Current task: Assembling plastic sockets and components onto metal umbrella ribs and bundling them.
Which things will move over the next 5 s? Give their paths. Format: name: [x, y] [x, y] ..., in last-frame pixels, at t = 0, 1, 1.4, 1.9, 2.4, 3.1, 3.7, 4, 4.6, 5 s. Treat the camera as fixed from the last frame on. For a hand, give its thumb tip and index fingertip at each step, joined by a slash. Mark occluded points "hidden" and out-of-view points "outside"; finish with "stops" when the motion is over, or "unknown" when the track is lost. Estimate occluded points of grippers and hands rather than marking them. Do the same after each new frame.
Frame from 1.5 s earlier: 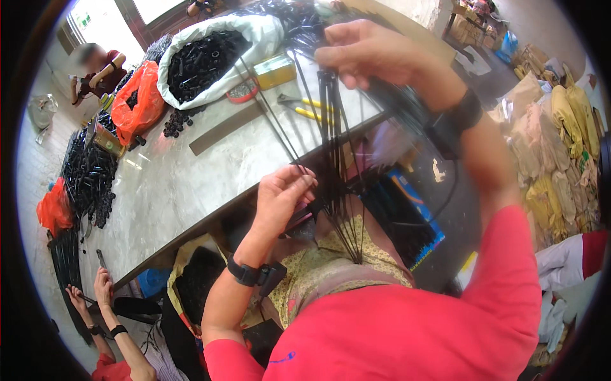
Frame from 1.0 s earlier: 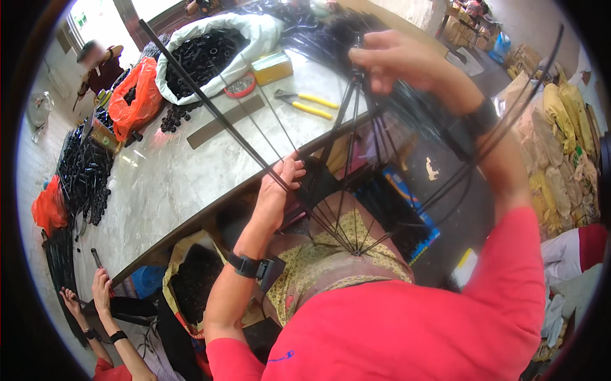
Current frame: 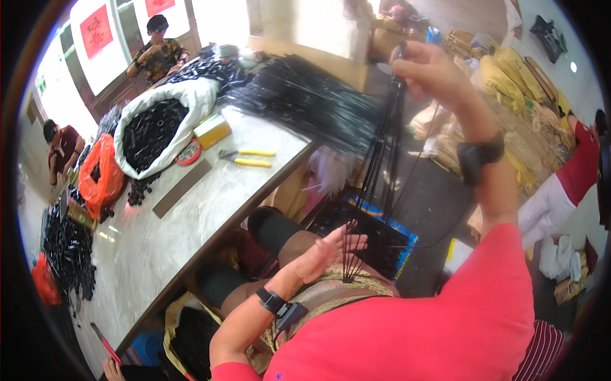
black umbrella rib frame: [380, 157] [366, 236] hidden hidden hidden hidden hidden hidden hidden hidden
left hand: [336, 234]/[356, 221] [331, 242]/[337, 219] [295, 259]/[289, 243] [253, 292]/[237, 276] [257, 288]/[240, 272] [116, 298]/[122, 292] [120, 296]/[125, 291] [120, 290]/[126, 284] [143, 292]/[144, 291] outside
right hand: [392, 66]/[397, 68] [373, 240]/[378, 245] [389, 231]/[397, 215] [265, 214]/[262, 214] [209, 227]/[211, 225] [205, 221]/[209, 222] [203, 221]/[207, 221] [203, 218]/[209, 219] [203, 215]/[210, 215] [206, 210]/[212, 210]

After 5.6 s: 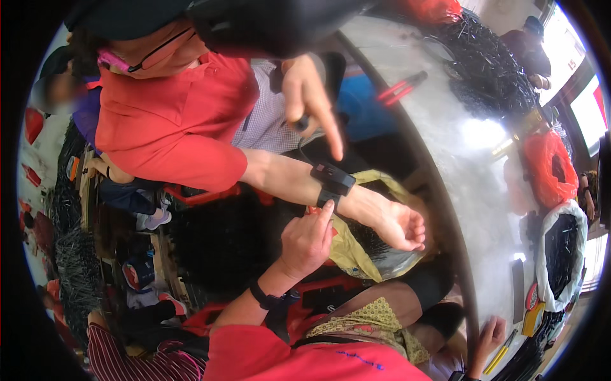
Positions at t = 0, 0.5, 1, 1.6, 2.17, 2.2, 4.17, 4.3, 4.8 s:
left hand: [328, 221]/[330, 202] [323, 220]/[326, 204] [312, 214]/[314, 201] [364, 236]/[369, 219] [374, 297]/[384, 285] [373, 302]/[385, 291] [313, 41]/[314, 25] [317, 39]/[317, 25] [431, 272]/[440, 267]
right hand: [495, 319]/[489, 329] [495, 320]/[489, 328] [494, 319]/[489, 327] [489, 317]/[485, 324] stops

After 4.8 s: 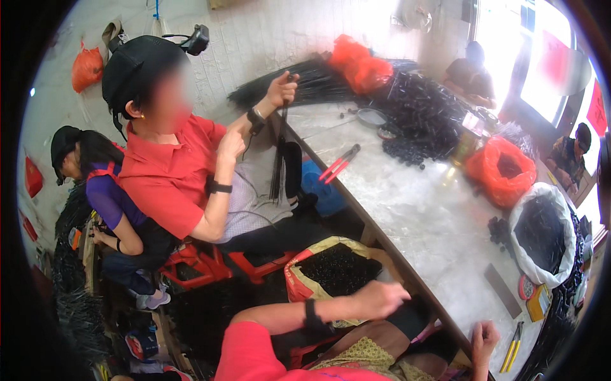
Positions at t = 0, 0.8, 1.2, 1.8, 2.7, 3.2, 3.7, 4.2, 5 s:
left hand: [398, 303]/[407, 296] [385, 358]/[404, 353] [379, 359]/[395, 357] [412, 370]/[426, 357] [432, 344]/[423, 347] [410, 356]/[401, 354] [412, 354]/[403, 355] [404, 349]/[397, 350] [448, 368]/[444, 366]
right hand: [480, 325]/[478, 331] [477, 321]/[477, 323] [477, 317]/[478, 318] [480, 315]/[481, 317] [478, 322]/[478, 324] [476, 325]/[477, 327] [484, 326]/[479, 333] [477, 352]/[475, 354] outside

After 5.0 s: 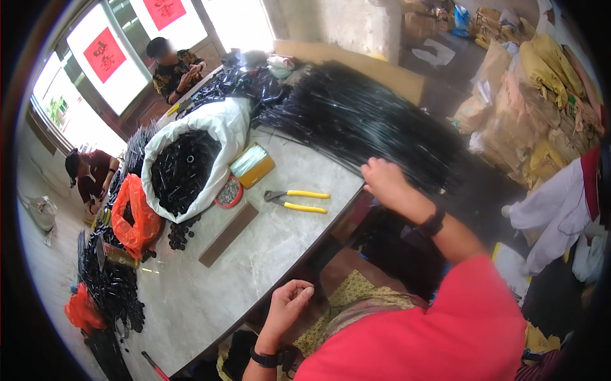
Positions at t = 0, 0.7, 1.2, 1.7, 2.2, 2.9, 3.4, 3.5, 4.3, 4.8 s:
bundle of black metal umbrella ribs: hidden hidden hidden [304, 198] [315, 187] [307, 185] [279, 211] [269, 217] [158, 200] [192, 173]
left hand: [311, 290]/[312, 289] [343, 195]/[343, 189] [318, 184]/[325, 182] [310, 193]/[316, 191] [330, 193]/[331, 189] [317, 185]/[324, 184] [287, 220]/[298, 223] [277, 232]/[288, 237] [170, 216]/[187, 216] [211, 228]/[218, 215]
right hand: [365, 188]/[369, 176] [365, 187]/[363, 174] [327, 209]/[331, 206] [342, 166]/[346, 161] [337, 165]/[338, 159] [328, 168]/[326, 166] [323, 149]/[318, 146] [322, 149]/[317, 146] [145, 204]/[152, 212] [179, 210]/[187, 223]

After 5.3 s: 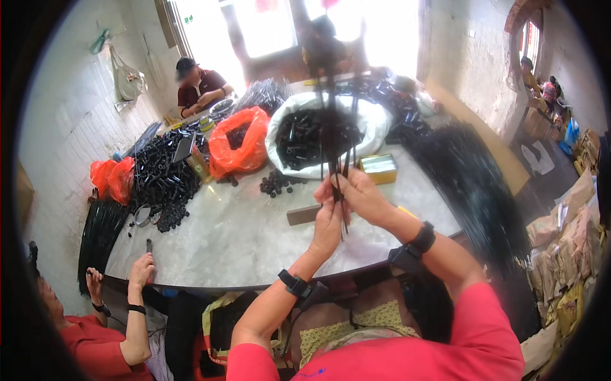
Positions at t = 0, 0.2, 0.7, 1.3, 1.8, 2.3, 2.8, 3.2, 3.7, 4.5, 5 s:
bundle of black metal umbrella ribs: [334, 152] [338, 151] [334, 163] [323, 174] [318, 175] [318, 173] [287, 187] [298, 193] [327, 190] [300, 190] [346, 185]
left hand: [338, 201]/[346, 202] [339, 205]/[349, 209] [335, 226]/[343, 228] [325, 228]/[331, 235] [321, 229]/[327, 237] [322, 229]/[325, 234] [290, 220]/[297, 224] [303, 223]/[307, 224] [329, 234]/[332, 234] [300, 228]/[309, 227] [318, 235]/[322, 234]
right hand: [335, 175]/[327, 187] [338, 170]/[329, 182] [348, 174]/[350, 178] [348, 178]/[349, 184] [342, 174]/[339, 181] [340, 175]/[342, 189] [446, 132]/[434, 135] [416, 149]/[405, 154] [338, 176]/[339, 179] [428, 138]/[428, 154] [364, 157]/[360, 176]

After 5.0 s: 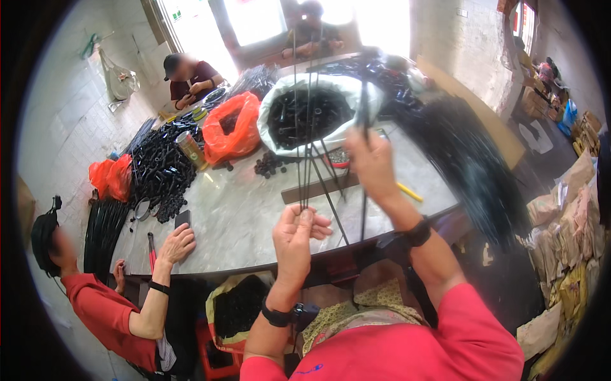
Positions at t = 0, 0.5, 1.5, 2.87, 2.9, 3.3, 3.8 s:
bundle of black metal umbrella ribs: [334, 157] [446, 159] [412, 138] [423, 112] [412, 115] [337, 143] [328, 174]
left hand: [309, 210]/[314, 209] [270, 196]/[279, 192] [323, 196]/[332, 195] [366, 182]/[372, 177] [353, 189]/[359, 180] [315, 224]/[316, 211] [344, 241]/[352, 236]
right hand: [350, 128]/[348, 148] [453, 115]/[445, 127] [405, 126]/[401, 142] [421, 91]/[398, 93] [408, 92]/[386, 97] [327, 147]/[315, 150] [325, 184]/[311, 188]

